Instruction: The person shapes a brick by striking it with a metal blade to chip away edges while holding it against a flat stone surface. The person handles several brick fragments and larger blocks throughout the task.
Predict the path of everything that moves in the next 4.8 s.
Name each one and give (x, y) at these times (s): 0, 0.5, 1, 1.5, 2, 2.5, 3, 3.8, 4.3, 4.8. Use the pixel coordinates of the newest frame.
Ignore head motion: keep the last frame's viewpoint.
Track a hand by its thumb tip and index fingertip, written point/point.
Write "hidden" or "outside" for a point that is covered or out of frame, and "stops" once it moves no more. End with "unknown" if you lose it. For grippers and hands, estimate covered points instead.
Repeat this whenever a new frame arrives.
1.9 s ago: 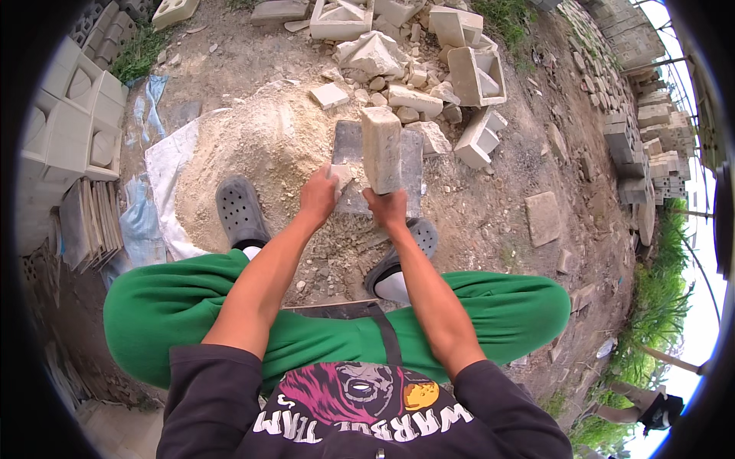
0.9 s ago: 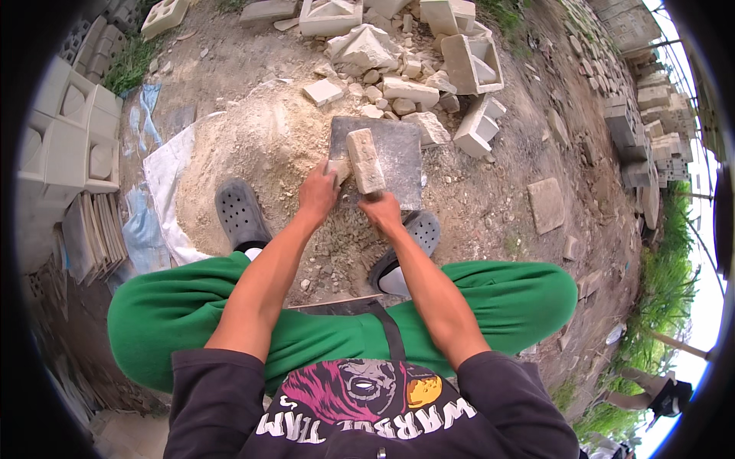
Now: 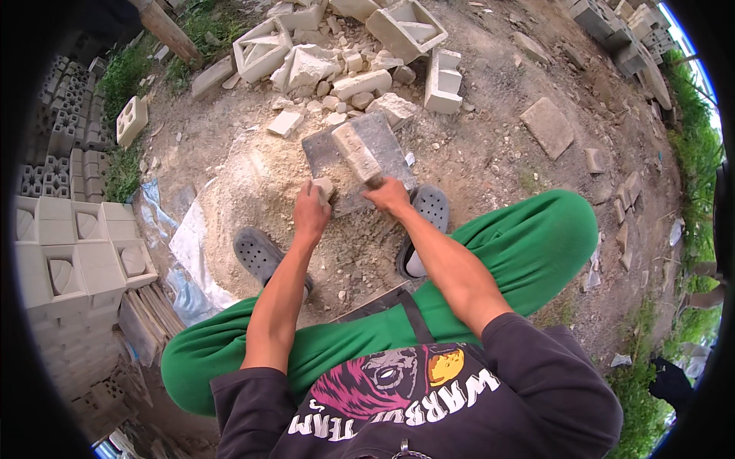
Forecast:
block-headed wooden mallet: (356, 153) (372, 148) (373, 149) (371, 151) (348, 173) (352, 166) (360, 158) (351, 147) (350, 148) (355, 156)
small pale brick fragment: (324, 188) (328, 220) (329, 193) (339, 204) (328, 188) (330, 189) (331, 187) (330, 181) stops
left hand: (325, 205)/(318, 188) (335, 233)/(323, 215) (338, 205)/(321, 191) (351, 214)/(332, 202) (338, 202)/(325, 190) (341, 202)/(329, 190) (340, 203)/(329, 189) (329, 198)/(330, 186) (330, 194)/(330, 188) (331, 187)/(324, 179)
right hand: (362, 195)/(373, 191) (373, 188)/(384, 188) (375, 188)/(384, 191) (370, 189)/(380, 192) (359, 209)/(370, 206) (364, 204)/(372, 202) (365, 200)/(374, 200) (359, 189)/(366, 186) stops

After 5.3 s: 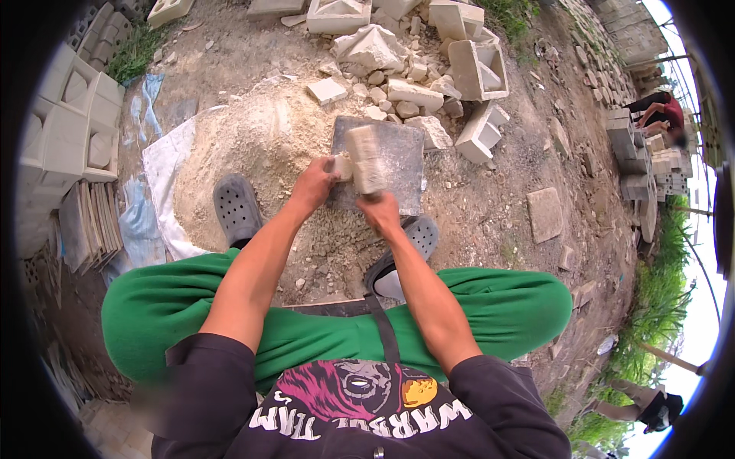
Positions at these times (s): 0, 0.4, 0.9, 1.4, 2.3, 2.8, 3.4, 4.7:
block-headed wooden mallet: (366, 160) (380, 150) (367, 161) (365, 156) (387, 133) (388, 138) (372, 156) (390, 139)
left hand: (338, 176)/(332, 161) (335, 178)/(335, 167) (337, 177)/(332, 161) (333, 177)/(331, 163) (338, 191)/(338, 178) (336, 190)/(336, 182) (337, 188)/(336, 181) (345, 180)/(347, 171)
right hand: (359, 202)/(367, 198) (362, 190)/(369, 188) (360, 198)/(369, 195) (362, 198)/(370, 198) (362, 175)/(368, 174) (362, 177)/(366, 175) (360, 195)/(368, 191) (377, 180)/(386, 180)

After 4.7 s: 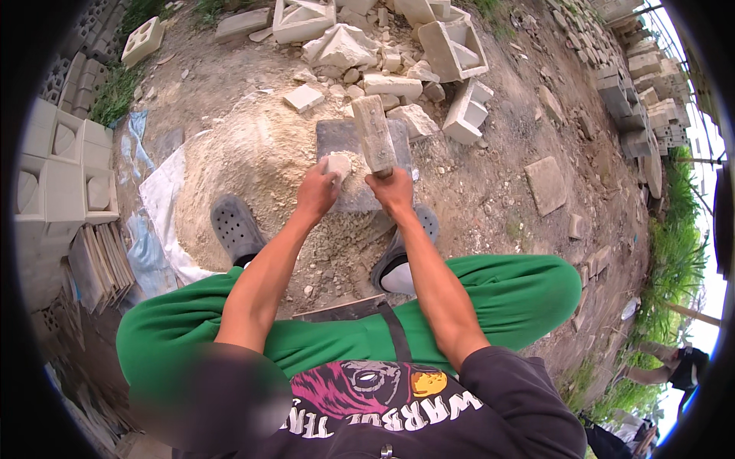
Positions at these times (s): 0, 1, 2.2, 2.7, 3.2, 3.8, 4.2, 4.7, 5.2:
block-headed wooden mallet: (373, 134) (353, 123) (363, 150) (363, 153) (364, 150) (386, 148) (375, 169) (368, 165) (364, 163)
left hand: (337, 183)/(337, 173) (334, 183)/(334, 179) (337, 178)/(336, 177) (335, 179)/(335, 179) (337, 179)/(335, 181) (340, 178)/(335, 180) (337, 181)/(334, 178) (334, 187)/(330, 182) (328, 188)/(324, 186)
right hand: (367, 177)/(376, 176) (351, 170)/(360, 169) (360, 187)/(366, 190) (358, 193)/(365, 193) (362, 194)/(370, 195) (371, 193)/(377, 199) (360, 207)/(367, 212) (355, 204)/(363, 206) (357, 203)/(367, 203)

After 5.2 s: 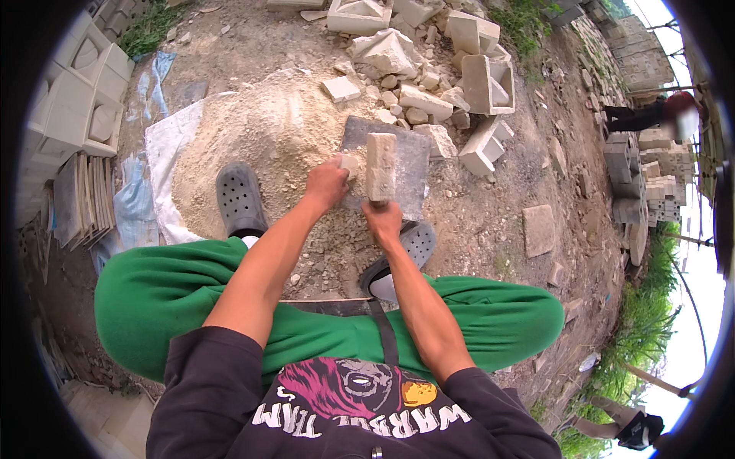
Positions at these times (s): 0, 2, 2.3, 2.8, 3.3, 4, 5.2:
block-headed wooden mallet: (381, 168) (439, 166) (413, 165) (390, 149) (398, 132) (379, 152) (399, 130)
left hand: (342, 183)/(339, 180) (352, 176)/(351, 168) (359, 174)/(354, 167) (352, 173)/(346, 170) (354, 175)/(348, 168) (351, 175)/(346, 170) (345, 170)/(346, 165)
right hand: (365, 204)/(374, 207) (416, 195)/(421, 201) (393, 201)/(400, 204) (371, 187)/(376, 193) (376, 173)/(381, 178) (365, 189)/(370, 190) (376, 172)/(382, 176)

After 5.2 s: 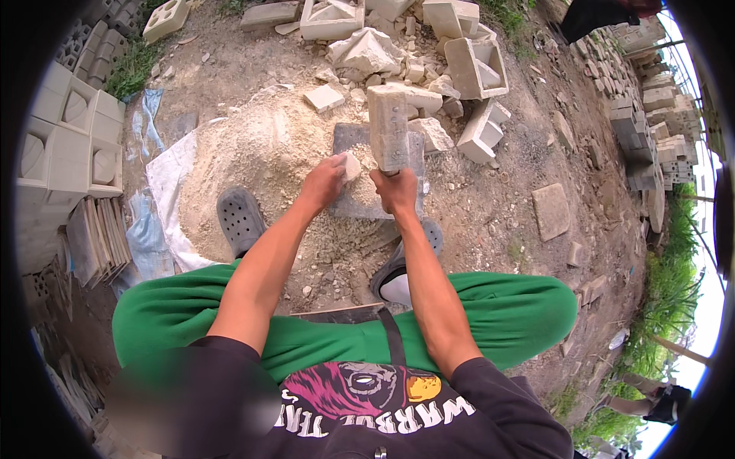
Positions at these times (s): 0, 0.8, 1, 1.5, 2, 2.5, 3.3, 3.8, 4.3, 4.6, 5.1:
block-headed wooden mallet: (388, 130) (379, 151) (384, 145) (385, 133) (382, 146) (378, 148) (382, 140) (374, 149) (391, 132) (374, 141) (372, 152)
right hand: (371, 176)/(379, 179) (375, 195)/(381, 201) (374, 189)/(381, 193) (379, 181)/(384, 187) (374, 190)/(381, 194) (379, 192)/(385, 196) (369, 184)/(378, 183) (368, 191)/(375, 191) (371, 171)/(378, 166) (373, 188)/(380, 192) (373, 194)/(380, 197)

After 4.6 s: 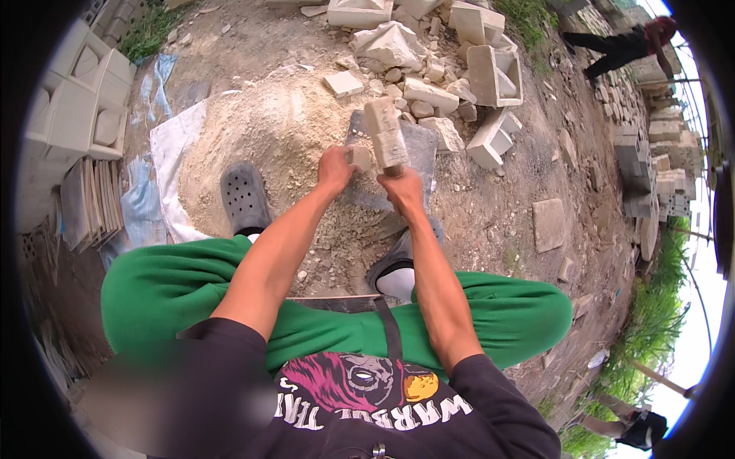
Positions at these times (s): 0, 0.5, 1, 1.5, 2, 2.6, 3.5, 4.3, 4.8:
block-headed wooden mallet: (386, 133) (381, 144) (390, 137) (394, 132) (386, 150) (388, 138) (418, 99) (390, 137) (423, 114)
right hand: (380, 179)/(386, 184) (379, 185)/(385, 189) (383, 185)/(389, 191) (378, 177)/(384, 182) (374, 190)/(381, 192) (378, 183)/(382, 188) (388, 144)/(393, 151) (380, 172)/(384, 176) (392, 151)/(396, 154)

